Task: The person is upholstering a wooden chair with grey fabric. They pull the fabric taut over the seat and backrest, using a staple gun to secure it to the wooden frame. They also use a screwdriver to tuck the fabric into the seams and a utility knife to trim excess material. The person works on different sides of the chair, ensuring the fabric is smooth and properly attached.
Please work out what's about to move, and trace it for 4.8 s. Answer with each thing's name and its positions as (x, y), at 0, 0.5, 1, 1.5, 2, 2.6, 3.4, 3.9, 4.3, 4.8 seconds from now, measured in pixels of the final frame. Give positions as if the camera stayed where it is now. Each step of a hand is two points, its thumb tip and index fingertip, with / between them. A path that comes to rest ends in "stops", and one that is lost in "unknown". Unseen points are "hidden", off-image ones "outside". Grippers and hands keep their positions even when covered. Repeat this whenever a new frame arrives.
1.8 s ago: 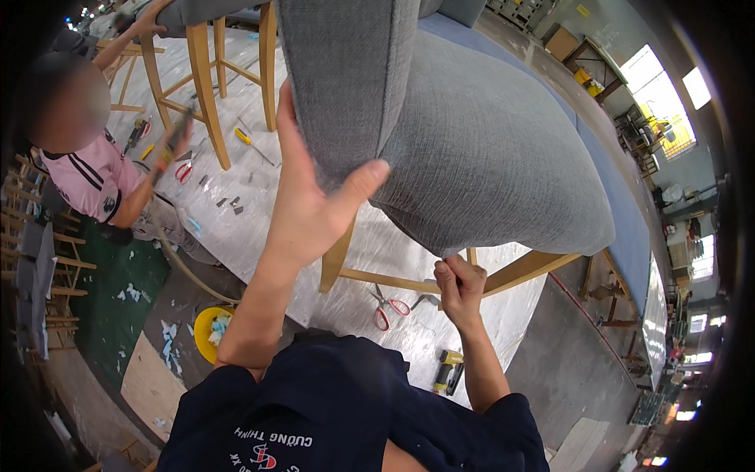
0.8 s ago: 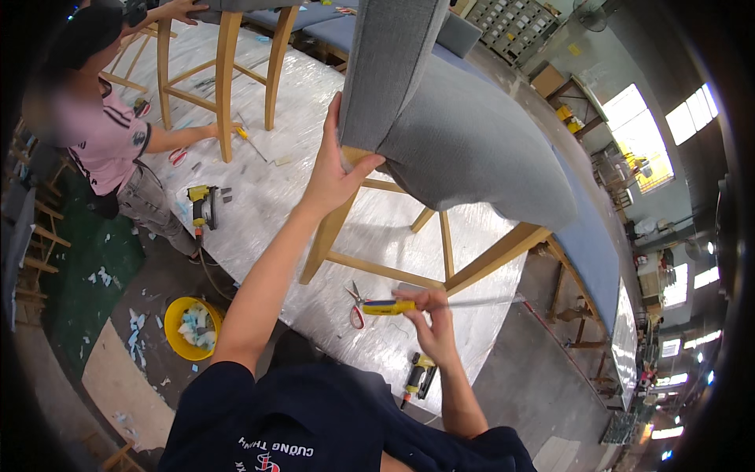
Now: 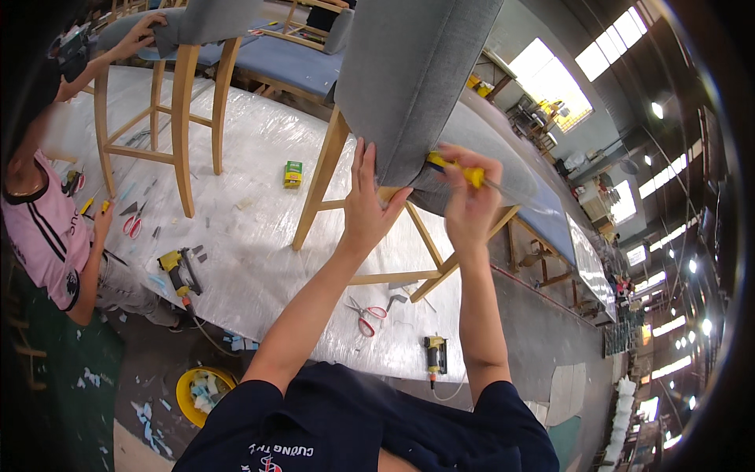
grey upholstered wooden chair: (425, 136) (426, 150) (435, 166) (458, 243) (458, 243) (458, 243) (457, 170) (432, 116) (424, 104) (412, 96)
long yellow-handled screwdriver: (481, 181) (519, 254) (481, 311) (472, 371) (453, 378) (532, 315) (524, 219) (425, 134) (411, 117) (383, 173)
small white stuffing tuft: hidden hidden hidden hidden hidden (526, 323) (506, 209) (402, 132) (403, 119) (405, 100)
left hand: (408, 187)/(368, 142) (409, 194)/(370, 149) (408, 209)/(368, 165) (351, 342)/(350, 321) (407, 381)/(398, 360) (422, 308)/(440, 302) (421, 192)/(417, 187) (396, 118)/(391, 117) (388, 112)/(386, 108) (379, 96)/(375, 96)
right hand: (479, 167)/(493, 164) (484, 213)/(494, 203) (456, 258)/(467, 254) (429, 373)/(428, 363) (438, 377)/(438, 375) (504, 318)/(507, 312) (491, 204)/(490, 196) (394, 130)/(392, 130) (385, 115)/(387, 126) (385, 190)/(386, 168)

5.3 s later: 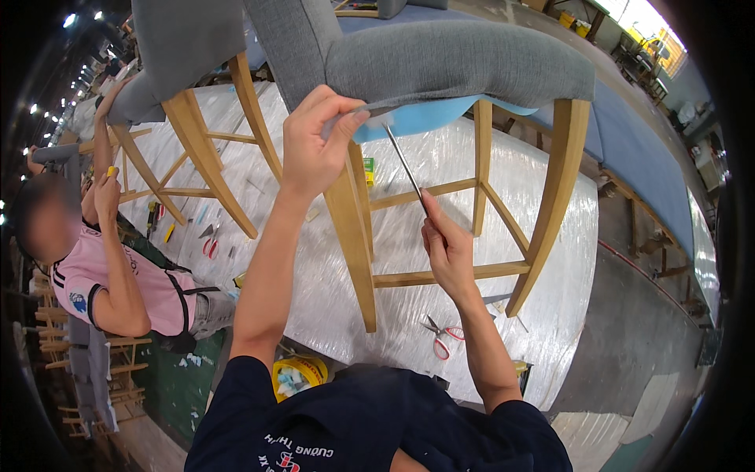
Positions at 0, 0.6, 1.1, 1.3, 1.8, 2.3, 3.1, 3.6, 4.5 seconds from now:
grey upholstered wooden chair: (425, 83) (415, 98) (433, 139) (445, 144) (456, 157) (461, 179) (483, 235) (479, 346) (479, 346)
long yellow-handled screwdriver: (421, 198) (436, 179) (467, 241) (460, 262) (477, 262) (472, 286) (485, 329) (475, 375) (452, 447)
wad of white fiber stuffing: hidden hidden (330, 205) (336, 220) (340, 229) (345, 251) (362, 323) (397, 396) (432, 461)
left hand: (363, 113)/(359, 113) (377, 164)/(385, 147) (361, 216)/(370, 167) (359, 225)/(384, 188) (362, 238)/(387, 200) (366, 250)/(392, 220) (388, 312)/(412, 313) (355, 426)/(373, 419) outside/(424, 441)
right hand: (429, 223)/(423, 192) (452, 205)/(434, 172) (467, 250)/(456, 231) (458, 268)/(453, 248) (482, 277)/(472, 254) (471, 297)/(466, 277) (487, 343)/(486, 335) (453, 413)/(465, 418) (442, 453)/(439, 455)

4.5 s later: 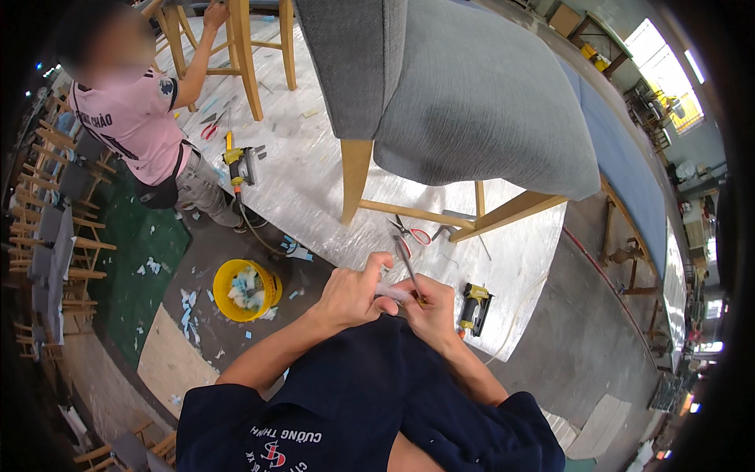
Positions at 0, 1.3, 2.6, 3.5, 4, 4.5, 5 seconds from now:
grey upholstered wooden chair: (448, 118) (434, 16) (425, 12) (426, 12) (427, 16) (429, 25) (433, 65)
long yellow-handled screwdriver: (413, 281) (437, 40) (440, 78) (450, 77) (446, 83) (447, 108) (471, 294)
wad of white fiber stuffing: (389, 291) hidden hidden (357, 31) (359, 41) (366, 59) (360, 127)
left hand: (401, 309)/(383, 258) (393, 12)/(390, 15) (392, 41)/(401, 27) (374, 43)/(380, 7) (368, 49)/(392, 19) (371, 70)/(389, 33) (365, 136)/(380, 100)
right hand: (401, 291)/(397, 291) (413, 36)/(418, 37) (441, 90)/(438, 73) (447, 83)/(445, 68) (449, 92)/(445, 78) (443, 114)/(442, 103) (468, 245)/(469, 250)

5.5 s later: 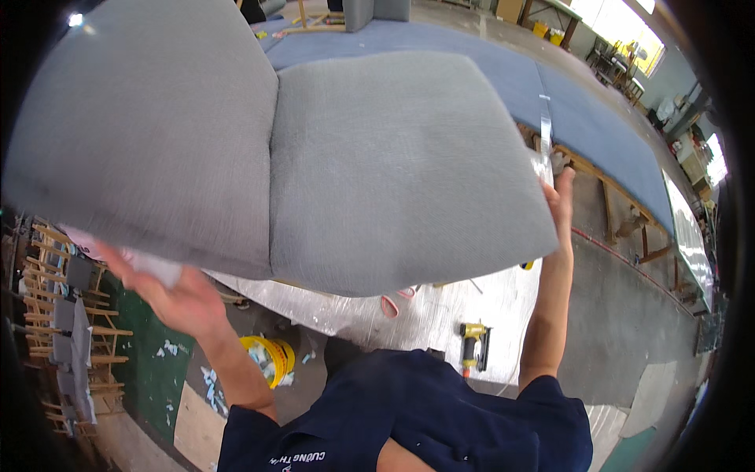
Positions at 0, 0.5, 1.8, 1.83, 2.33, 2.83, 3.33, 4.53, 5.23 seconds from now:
grey upholstered wooden chair: (348, 171) (440, 96) (423, 160) (424, 163) (417, 159) (441, 146) (395, 177) (360, 169) (312, 178)
long yellow-handled screwdriver: (531, 260) (519, 259) (529, 319) (529, 320) (531, 306) (594, 171) (498, 310) (497, 300) (497, 300)
red-handled scissors: (394, 302) (394, 302) (394, 302) (394, 302) (394, 302) (394, 302) (394, 302) (486, 339) (515, 300)
left hand: (137, 271)/(114, 235) outside (272, 170)/(279, 119) (270, 167)/(277, 116) (267, 137)/(281, 98) (323, 131)/(300, 84) (238, 173)/(248, 145) (233, 198)/(235, 191) (259, 262)/(244, 258)
right hand: (560, 178)/(523, 179) (546, 213)/(520, 218) (516, 321)/(490, 298) (517, 321)/(491, 298) (524, 313)/(488, 277) (593, 183)/(559, 157) (497, 271)/(507, 266) (458, 358)/(473, 350) (469, 281)/(478, 277)

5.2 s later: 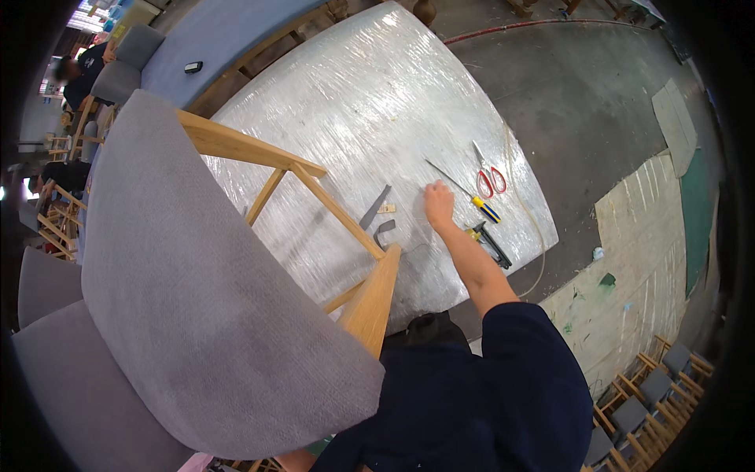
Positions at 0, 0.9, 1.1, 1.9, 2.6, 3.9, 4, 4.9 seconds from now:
grey upholstered wooden chair: (212, 289) (193, 294) (202, 353) (304, 306) (304, 313) (313, 307) stops
long yellow-handled screwdriver: (470, 196) (470, 196) (470, 196) (470, 196) (467, 192) (343, 338) (340, 339) (284, 302)
left hand: (255, 397)/(248, 391) (215, 389)/(207, 366) (206, 427)/(191, 398) (267, 330)/(270, 330) (294, 302)/(255, 270) (291, 283)/(259, 262) stops
right hand: (424, 197)/(430, 185) (397, 271)/(352, 252) (417, 366)/(345, 308) (382, 254)/(371, 256) (480, 208)/(487, 194) (389, 332)/(364, 318) (388, 333)/(362, 319) (300, 289)/(290, 268)

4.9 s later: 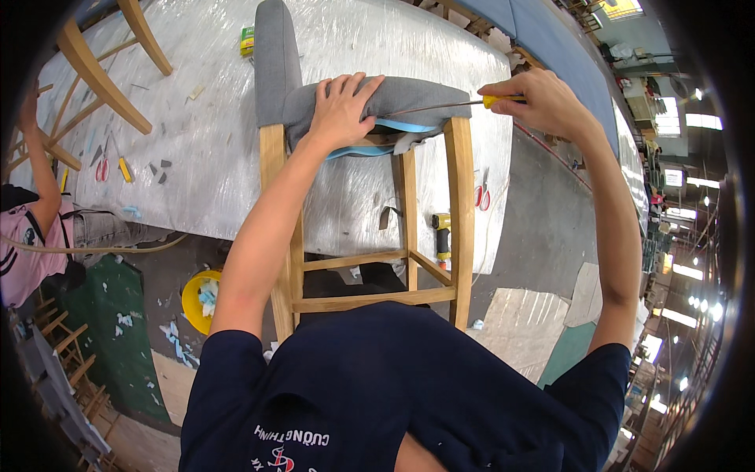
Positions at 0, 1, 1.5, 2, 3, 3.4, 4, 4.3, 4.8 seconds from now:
grey upholstered wooden chair: (363, 147) (368, 138) (370, 134) (387, 127) (356, 137) (354, 138) (364, 140) (362, 133) (348, 131)
long yellow-handled screwdriver: (472, 103) (502, 115) (470, 134) (470, 134) (470, 134) (470, 134) (470, 134) (470, 134) hidden
yellow pneumatic staple gun: (442, 237) (442, 237) (442, 237) (461, 234) (477, 141) (468, 133) (484, 179) (470, 163) (459, 130)
left hand: (370, 118)/(382, 78) (362, 127)/(383, 92) (430, 82)/(430, 90) (431, 106)/(439, 88) (432, 125)/(461, 103) (428, 124)/(457, 102) (429, 84)/(437, 87) (422, 115)/(447, 100) (417, 123)/(434, 107)
right hand: (497, 107)/(488, 95) (499, 136)/(507, 128) (426, 229)/(414, 238) (460, 226)/(448, 223) (447, 156)/(455, 140) (439, 153)/(445, 140) (447, 185)/(459, 164) (436, 174)/(445, 155) (430, 150)/(437, 136)

